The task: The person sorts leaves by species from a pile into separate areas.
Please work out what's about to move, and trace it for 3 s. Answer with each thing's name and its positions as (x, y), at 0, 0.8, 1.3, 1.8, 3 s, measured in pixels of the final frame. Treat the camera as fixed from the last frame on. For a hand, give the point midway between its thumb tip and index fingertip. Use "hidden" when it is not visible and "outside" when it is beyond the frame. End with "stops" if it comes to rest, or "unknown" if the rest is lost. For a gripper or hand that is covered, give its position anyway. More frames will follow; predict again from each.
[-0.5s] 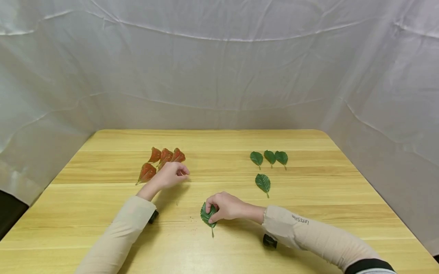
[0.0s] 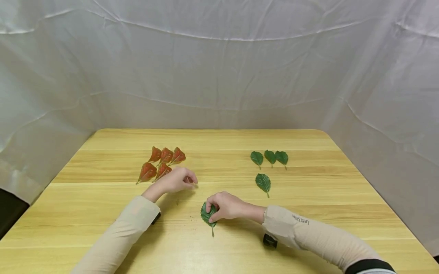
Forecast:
green leaf: (209, 214) (209, 214) (215, 207) (232, 190) (278, 172)
left hand: (197, 186) (201, 201) stops
right hand: (210, 218) (211, 218) (216, 208) (233, 190) (280, 170)

